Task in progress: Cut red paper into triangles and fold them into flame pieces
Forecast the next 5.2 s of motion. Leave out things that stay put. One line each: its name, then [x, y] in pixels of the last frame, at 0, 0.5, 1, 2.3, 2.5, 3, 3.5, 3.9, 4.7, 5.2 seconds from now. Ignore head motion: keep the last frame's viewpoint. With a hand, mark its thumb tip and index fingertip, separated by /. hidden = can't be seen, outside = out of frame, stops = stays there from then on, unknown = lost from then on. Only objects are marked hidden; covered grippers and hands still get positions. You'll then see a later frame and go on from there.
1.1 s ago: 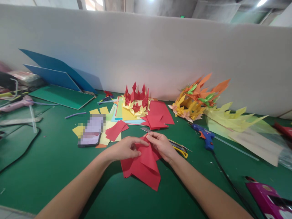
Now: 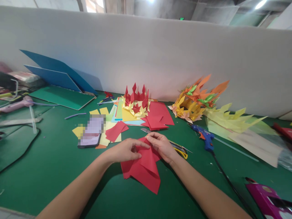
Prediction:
red paper sheet: [147, 166] [145, 167] [143, 158] [143, 155] [142, 155] [141, 155] [141, 154] [137, 146] [146, 131] [141, 151]
left hand: [140, 156]/[149, 150] [139, 156]/[150, 150] [135, 149]/[140, 140] [132, 145]/[138, 139] [132, 144]/[139, 139] [141, 140]/[143, 144] [137, 135]/[137, 140] [131, 130]/[131, 134] [132, 126]/[133, 128] [133, 132]/[136, 136]
right hand: [147, 137]/[148, 138] [148, 137]/[151, 138] [144, 142]/[141, 138] [144, 152]/[145, 155] [145, 153]/[145, 155] [145, 153]/[145, 155] [144, 153]/[144, 155] [145, 152]/[145, 155] [153, 137]/[159, 121] [150, 147]/[141, 148]

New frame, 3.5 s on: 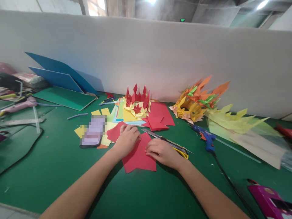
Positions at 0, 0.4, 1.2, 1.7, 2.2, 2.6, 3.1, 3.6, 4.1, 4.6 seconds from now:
red paper sheet: [142, 155] [138, 146] [147, 131] [141, 152] [139, 152] [139, 154] [139, 154] [135, 155] [136, 154] [135, 151]
left hand: [138, 136]/[138, 140] [132, 130]/[132, 134] [133, 126]/[134, 129] [134, 133]/[137, 136] [132, 139]/[139, 140] [131, 151]/[139, 142] [128, 157]/[139, 142] [129, 150]/[140, 152] [136, 143]/[139, 148] [141, 141]/[139, 148]
right hand: [145, 153]/[145, 155] [146, 152]/[146, 155] [154, 137]/[160, 122] [151, 147]/[142, 148] [148, 152]/[139, 154] [148, 153]/[139, 154] [148, 154]/[139, 155] [143, 158]/[141, 159] [145, 158]/[143, 161] [144, 153]/[143, 156]

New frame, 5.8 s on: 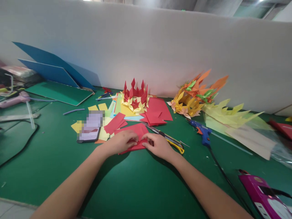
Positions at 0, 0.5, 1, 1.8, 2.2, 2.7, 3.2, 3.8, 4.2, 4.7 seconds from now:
left hand: [135, 141]/[136, 145] [133, 142]/[134, 144] [134, 142]/[137, 144] [133, 142]/[137, 145] [133, 142]/[136, 145] [133, 142]/[134, 146] [127, 143]/[133, 147] [130, 143]/[136, 146] stops
right hand: [143, 144]/[141, 141] [143, 143]/[142, 140] [143, 144]/[145, 142] [145, 145]/[143, 146] [142, 146]/[142, 148] [132, 150]/[132, 152] [126, 157]/[122, 154] [132, 154]/[127, 150] [136, 155]/[132, 153] [134, 156]/[130, 153]

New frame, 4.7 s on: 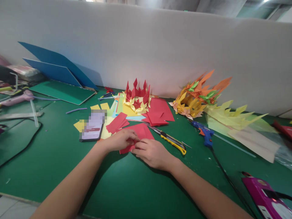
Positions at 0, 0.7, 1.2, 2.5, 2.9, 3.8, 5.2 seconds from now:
yellow and black utility knife: [172, 142] [172, 142] [164, 135] [166, 144] [167, 147] [168, 150] [161, 154]
right hand: [136, 155]/[132, 153] [138, 157]/[133, 152] [160, 143]/[157, 145] [161, 147]/[154, 143] [161, 148]/[152, 146] [162, 152]/[153, 149] [156, 156]/[149, 153]

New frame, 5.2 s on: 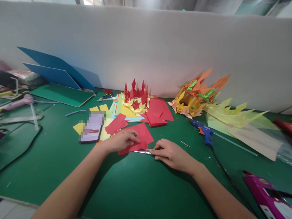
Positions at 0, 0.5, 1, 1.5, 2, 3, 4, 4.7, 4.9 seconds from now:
red paper sheet: [140, 144] [140, 143] [139, 142] [139, 143] [140, 139] [143, 131] [156, 116] stops
red paper sheet: [148, 135] [148, 135] [148, 135] [148, 135] [148, 135] [148, 135] [148, 135] [136, 141] [135, 140]
yellow and black utility knife: [160, 155] [156, 156] [151, 156] [150, 158] [166, 138] [177, 147] [166, 139] [182, 148] [182, 148]
red paper strip: hidden hidden hidden hidden hidden hidden [130, 134] [128, 129] [119, 122]
left hand: [132, 142]/[140, 146] [133, 142]/[140, 146] [133, 141]/[140, 145] [132, 142]/[140, 145] [141, 151]/[137, 139] [117, 124]/[119, 124] [136, 145]/[137, 129] [132, 132]/[131, 130] [127, 125]/[128, 127]
right hand: [155, 156]/[149, 153] [149, 157]/[143, 153] [144, 158]/[140, 154] [146, 161]/[140, 156] [163, 139]/[158, 134] [142, 140]/[135, 134] [161, 137]/[159, 135] [149, 139]/[147, 131] [151, 138]/[150, 136]

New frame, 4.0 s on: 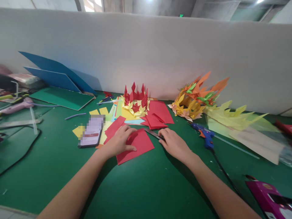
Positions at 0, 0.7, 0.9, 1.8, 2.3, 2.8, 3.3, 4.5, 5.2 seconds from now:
red paper sheet: [138, 147] [136, 146] [136, 145] [140, 143] [144, 149] [145, 150] [149, 149] [149, 150] [149, 163]
yellow and black utility knife: [167, 143] [184, 153] stops
red paper strip: [131, 137] [128, 133] [120, 125] [113, 132] stops
left hand: [136, 148]/[137, 133] [132, 135]/[132, 134] [127, 129]/[128, 130] [137, 132]/[132, 135] [142, 132]/[138, 139] [144, 139]/[142, 141] [146, 145]/[144, 136] [145, 141]/[141, 137] [146, 152]/[147, 150]
right hand: [162, 140]/[159, 138] [150, 142]/[148, 134] [152, 142]/[151, 139] [154, 134]/[156, 129] [147, 141]/[144, 142] [148, 138]/[144, 132] [144, 144]/[142, 140] [145, 141]/[143, 139] [147, 137]/[150, 140]

